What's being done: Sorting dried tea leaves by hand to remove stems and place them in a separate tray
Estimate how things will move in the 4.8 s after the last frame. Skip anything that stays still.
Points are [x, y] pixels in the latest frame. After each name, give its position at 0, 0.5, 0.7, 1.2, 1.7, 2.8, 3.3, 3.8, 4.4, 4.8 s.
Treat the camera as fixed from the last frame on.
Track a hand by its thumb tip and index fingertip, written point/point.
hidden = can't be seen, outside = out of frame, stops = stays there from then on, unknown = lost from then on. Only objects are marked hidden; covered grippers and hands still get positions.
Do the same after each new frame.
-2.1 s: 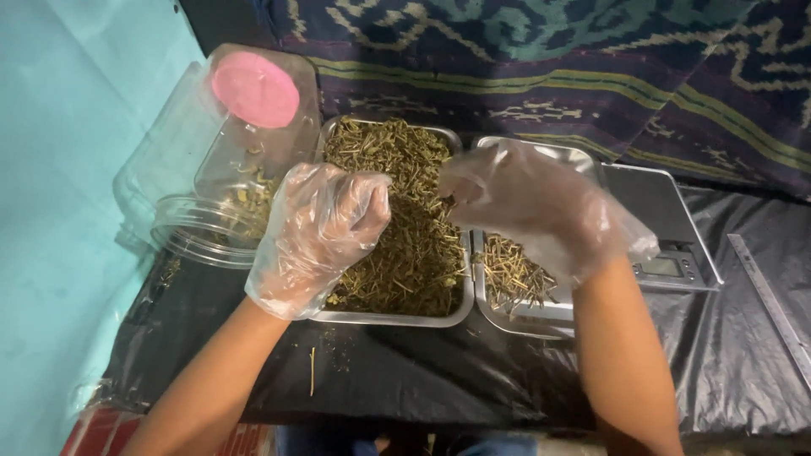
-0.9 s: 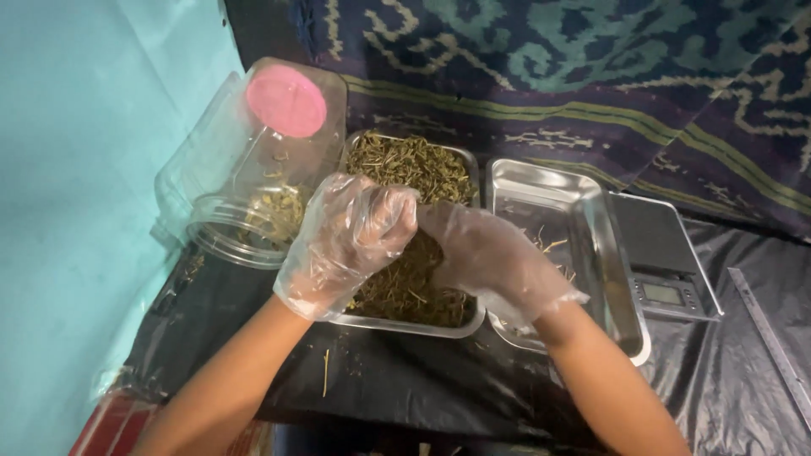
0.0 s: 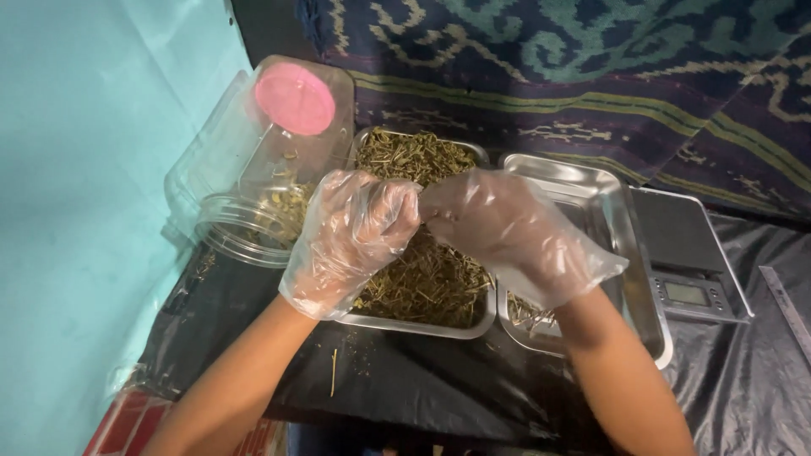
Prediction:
left hand: [396, 182]/[398, 215] [408, 199]/[397, 216] [403, 184]/[398, 206] [390, 185]/[402, 201] [388, 183]/[402, 198] [396, 192]/[402, 219] [412, 204]/[414, 219] [418, 223]/[417, 222] [455, 252]/[439, 196] [448, 224]/[431, 196]
right hand: [427, 217]/[424, 207] [436, 212]/[427, 196] [434, 213]/[425, 195] [534, 236]/[499, 214] [474, 267]/[459, 260] [452, 320]/[445, 297] [453, 321]/[450, 305] [461, 304]/[453, 301] [466, 216]/[448, 195] [459, 217]/[439, 203]

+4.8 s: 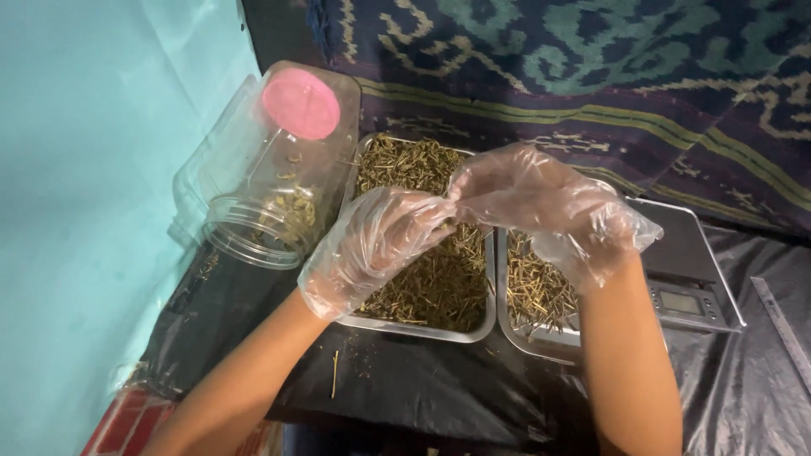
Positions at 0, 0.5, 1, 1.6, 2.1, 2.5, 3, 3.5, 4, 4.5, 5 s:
small yellowish dried tea leaf: hidden [454, 209] [252, 276] hidden hidden hidden hidden hidden hidden hidden hidden
left hand: [457, 219]/[442, 191] [453, 214]/[432, 218] [269, 268]/[266, 274] [277, 234]/[270, 228] [314, 281]/[318, 254] [419, 153]/[436, 149] [404, 182]/[414, 174] [402, 196]/[440, 179] [406, 194]/[429, 183] [410, 195]/[414, 197] [424, 206]/[409, 200]
right hand: [467, 213]/[447, 200] [474, 202]/[452, 202] [508, 181]/[525, 194] [475, 182]/[468, 187] [458, 193]/[441, 189] [402, 297]/[417, 245] [419, 220]/[413, 199] [452, 213]/[440, 211] [433, 239]/[435, 228] [450, 231]/[437, 211] [419, 245]/[428, 244]

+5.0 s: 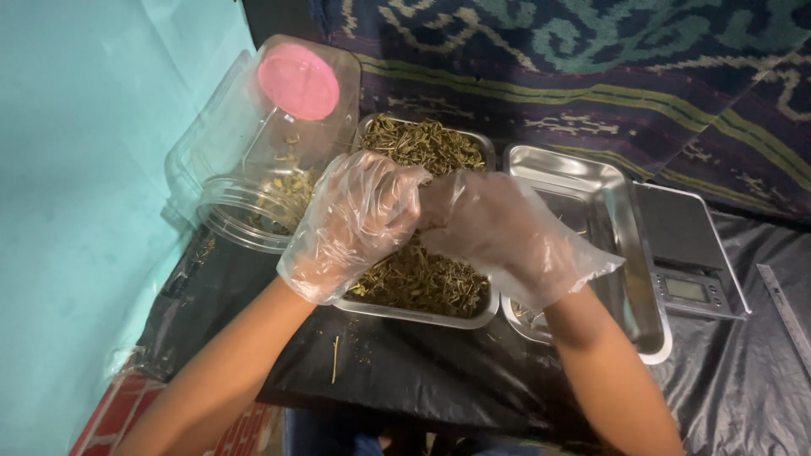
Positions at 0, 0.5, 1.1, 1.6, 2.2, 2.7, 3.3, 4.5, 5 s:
left hand: [419, 197]/[405, 190] [416, 205]/[395, 208] [400, 187]/[415, 179] [400, 186]/[416, 179] [408, 188]/[397, 200] [401, 183]/[415, 175] [410, 191]/[394, 191] [400, 186]/[413, 177] [402, 189]/[405, 183]
right hand: [415, 238]/[424, 235] [429, 208]/[416, 206] [641, 209]/[592, 165] [529, 197]/[517, 208] [460, 232]/[436, 202] [432, 246]/[425, 227] [449, 202]/[428, 187] [522, 192]/[524, 210] [439, 243]/[450, 246]

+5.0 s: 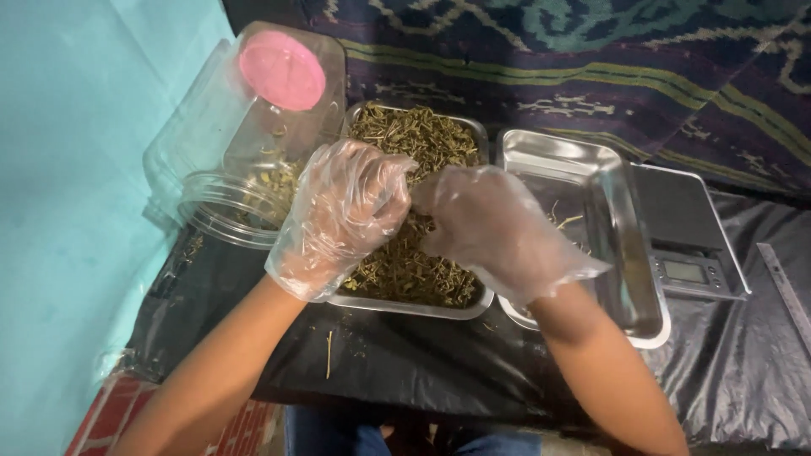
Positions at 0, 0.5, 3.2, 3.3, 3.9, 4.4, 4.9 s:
left hand: [396, 179]/[400, 173] [402, 190]/[398, 190] [424, 176]/[413, 158] [419, 173]/[410, 154] [413, 166]/[410, 151] stops
right hand: [436, 234]/[447, 237] [433, 199]/[417, 193] [549, 182]/[543, 146] [494, 239]/[462, 208] [434, 219]/[418, 198] [436, 188]/[422, 166] [476, 210]/[480, 220]

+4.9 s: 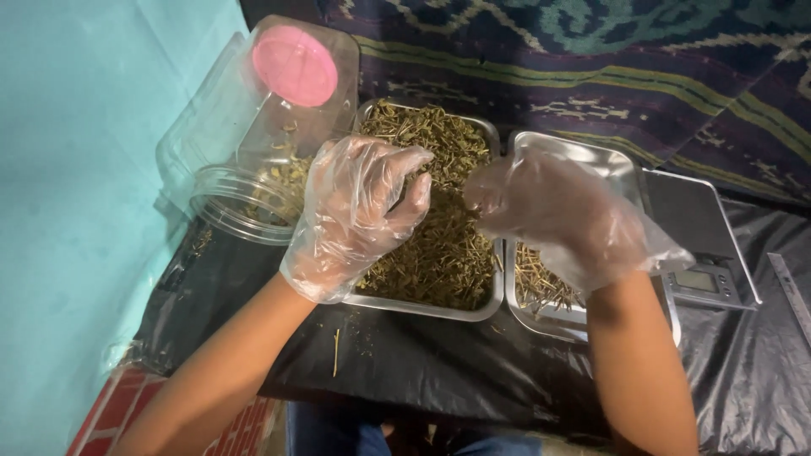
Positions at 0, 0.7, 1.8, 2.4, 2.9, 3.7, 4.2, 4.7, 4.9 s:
right hand: [484, 215]/[488, 225] [516, 208]/[509, 220] [510, 233]/[529, 226] [461, 229]/[439, 196] [485, 207]/[490, 214] [437, 223]/[439, 226] [464, 246]/[436, 249] [576, 200]/[533, 190] [627, 218]/[629, 123]

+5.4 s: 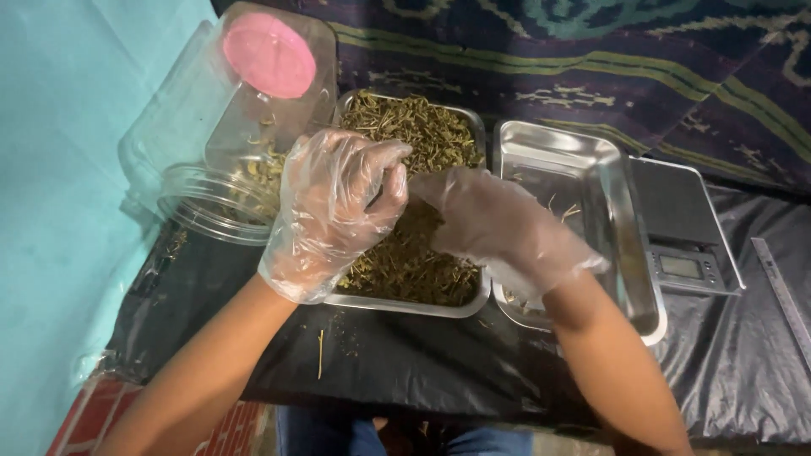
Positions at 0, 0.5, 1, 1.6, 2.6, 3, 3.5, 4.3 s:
left hand: [397, 162]/[399, 148] [391, 160]/[394, 150] [392, 162]/[398, 151] [422, 186]/[426, 171] [422, 187]/[413, 195] [423, 183]/[416, 173] [421, 180]/[421, 170] [399, 150]/[401, 142]
right hand: [457, 239]/[453, 235] [505, 218]/[444, 188] [417, 241]/[411, 233] [452, 187]/[456, 208] [472, 207]/[458, 214] [556, 186]/[564, 192] [554, 233]/[519, 232] [410, 228]/[410, 197]

